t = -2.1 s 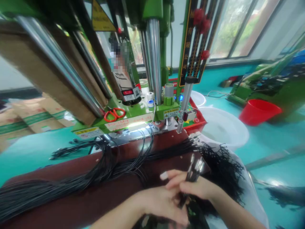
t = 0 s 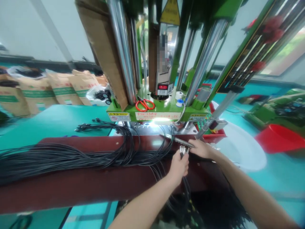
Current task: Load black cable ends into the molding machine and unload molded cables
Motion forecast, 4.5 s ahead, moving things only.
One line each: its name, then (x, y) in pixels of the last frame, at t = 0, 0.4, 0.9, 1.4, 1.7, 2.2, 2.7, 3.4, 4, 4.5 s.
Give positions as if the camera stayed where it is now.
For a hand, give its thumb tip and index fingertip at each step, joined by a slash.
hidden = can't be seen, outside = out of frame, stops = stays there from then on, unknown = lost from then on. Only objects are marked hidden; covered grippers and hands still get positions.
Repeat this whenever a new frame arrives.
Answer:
black cables with metal plugs: (184, 172) (190, 181) (188, 183) (188, 185) (188, 185) (187, 184) (188, 184) (185, 183) stops
metal plug holder bar: (179, 141) (199, 148) (195, 147) (194, 147) (193, 146) (192, 146) (191, 148) (189, 148) (188, 153) (187, 152)
left hand: (190, 151)/(186, 155) (203, 166)/(196, 167) (200, 164)/(194, 167) (198, 160)/(195, 166) (196, 160)/(193, 165) (191, 156)/(189, 163) (195, 157)/(189, 166) (185, 151)/(182, 156) (188, 155)/(182, 160) (178, 149)/(178, 164)
right hand: (191, 149)/(191, 150) (206, 157)/(199, 157) (201, 160)/(197, 154) (203, 160)/(197, 152) (203, 161)/(198, 153) (202, 161)/(197, 153) (201, 163)/(196, 154) (200, 163)/(195, 156) (199, 165)/(193, 157) (198, 163)/(192, 156)

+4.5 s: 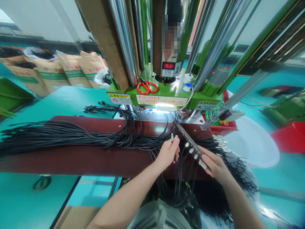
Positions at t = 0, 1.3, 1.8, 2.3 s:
metal plug holder bar: (190, 142) (190, 147) (188, 150) hidden
left hand: (180, 138)/(178, 152) (179, 140)/(172, 153) (180, 142)/(172, 154) (188, 162)/(187, 154)
right hand: (201, 154)/(195, 146) (202, 157)/(194, 149) (202, 163)/(192, 151) unknown

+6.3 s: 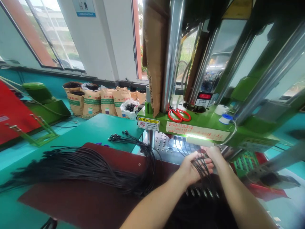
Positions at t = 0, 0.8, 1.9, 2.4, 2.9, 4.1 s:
metal plug holder bar: hidden (199, 151) (198, 170) (200, 170) (192, 183) hidden
black cables with molded plugs: (200, 167) (205, 213) (203, 169) (205, 175) (203, 203) (207, 171)
left hand: (200, 154)/(206, 157) (221, 216)/(223, 224) (209, 174)/(208, 180) (212, 177)/(213, 184) (216, 209)/(218, 218) (193, 158)/(192, 162)

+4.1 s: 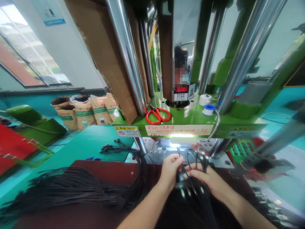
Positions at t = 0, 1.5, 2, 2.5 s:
black cables with metal plugs: (193, 197) (193, 197) (193, 197) (204, 206)
metal plug holder bar: (184, 211) (184, 211) (184, 211) (190, 180)
black cables with molded plugs: (198, 169) (186, 190) (111, 164) (134, 159)
right hand: (190, 170)/(187, 169) (183, 200)/(175, 188) (116, 194)/(117, 148) (224, 183)/(208, 176)

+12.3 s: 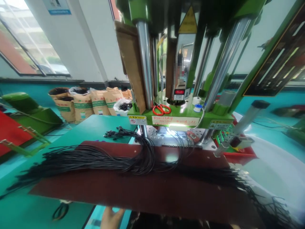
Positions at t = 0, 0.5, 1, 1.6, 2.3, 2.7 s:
bundle of black cables: (210, 173) (210, 173) (210, 173) (210, 173) (216, 175) (222, 162)
left hand: (124, 202)/(119, 199) (124, 202)/(120, 199) (122, 204)/(115, 203) outside/(144, 216) (204, 171)/(204, 171) (207, 163)/(206, 162)

